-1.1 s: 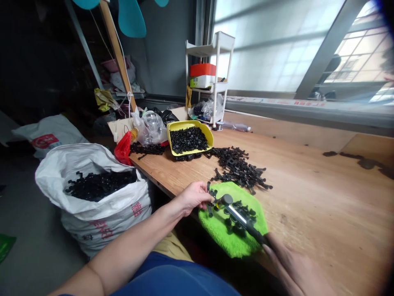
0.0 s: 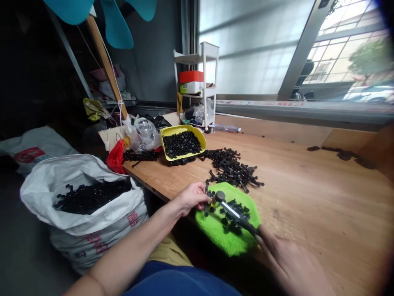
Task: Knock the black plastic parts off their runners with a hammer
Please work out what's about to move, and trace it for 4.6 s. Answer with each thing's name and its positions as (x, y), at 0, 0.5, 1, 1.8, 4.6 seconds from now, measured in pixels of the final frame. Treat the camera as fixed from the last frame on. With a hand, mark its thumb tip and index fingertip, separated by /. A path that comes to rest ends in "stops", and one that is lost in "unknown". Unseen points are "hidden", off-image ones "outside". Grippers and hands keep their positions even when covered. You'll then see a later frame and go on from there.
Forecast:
hammer with black handle: (236, 216) (241, 215) (258, 212) (250, 214) (252, 209)
black plastic runner with parts: (209, 199) (208, 202) (209, 199) (209, 202) (218, 185)
left hand: (213, 202)/(207, 196) (211, 202)/(206, 196) (211, 200)/(207, 196) (209, 204)/(208, 199) (224, 189)/(217, 181)
right hand: (260, 242)/(260, 246) (261, 237)/(259, 239) (279, 249)/(271, 231) (266, 241)/(260, 234) (272, 235)/(270, 231)

